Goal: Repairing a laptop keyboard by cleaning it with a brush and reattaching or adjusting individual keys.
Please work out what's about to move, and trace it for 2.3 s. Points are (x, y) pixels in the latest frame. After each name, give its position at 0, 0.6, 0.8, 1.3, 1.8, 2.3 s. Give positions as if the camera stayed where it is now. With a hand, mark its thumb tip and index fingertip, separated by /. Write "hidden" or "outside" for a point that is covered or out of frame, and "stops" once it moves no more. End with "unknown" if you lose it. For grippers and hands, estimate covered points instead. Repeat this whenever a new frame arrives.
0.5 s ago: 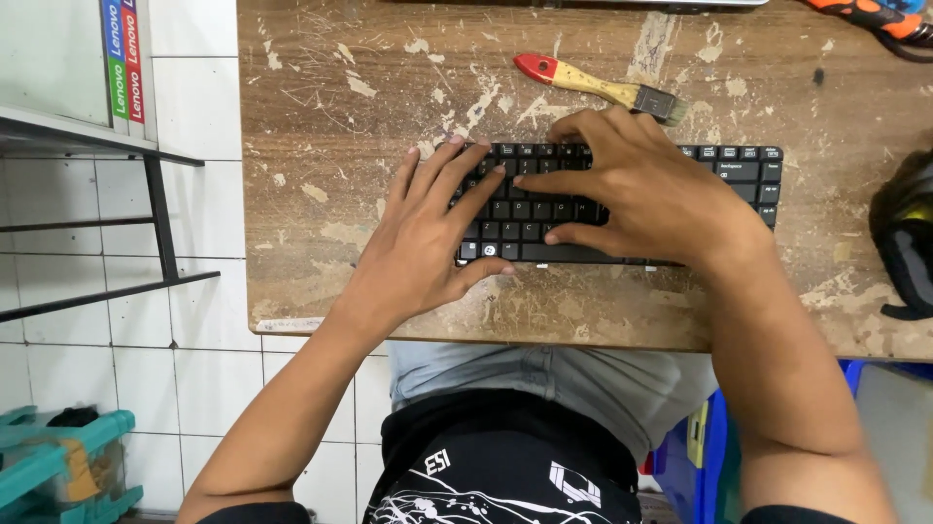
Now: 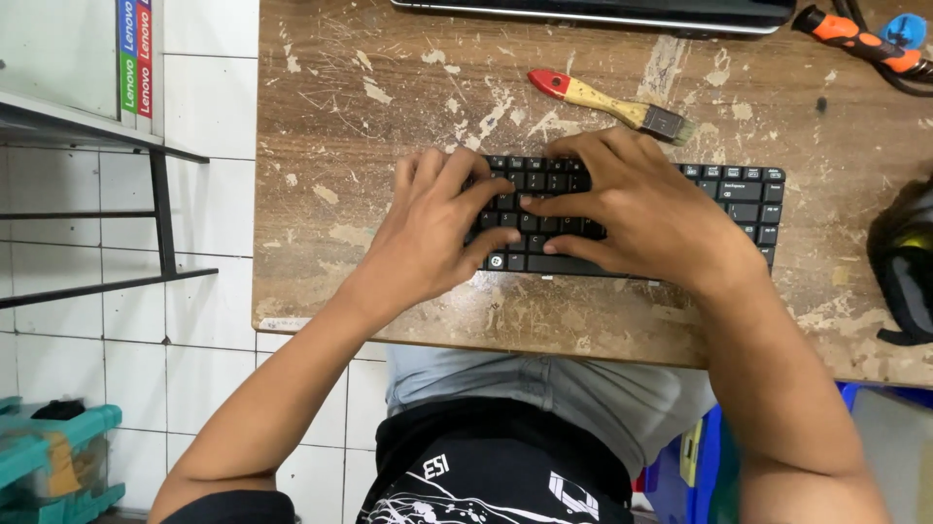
small paintbrush with red-tipped yellow handle: (609, 105) (609, 105) (609, 105) (609, 105) (649, 81) (480, 195)
black keycap: (504, 202) (504, 209) (505, 206) (489, 109) (494, 57) (490, 55)
left hand: (518, 237)/(505, 188) (500, 192)/(501, 202) (500, 190)/(501, 203) (481, 103)/(488, 103) (485, 51)/(497, 46) (476, 42)/(492, 48)
right hand: (553, 253)/(529, 209) (549, 257)/(529, 212) (549, 257)/(531, 212) (574, 161)/(576, 126) (634, 115)/(651, 95) (499, 197)/(499, 178)

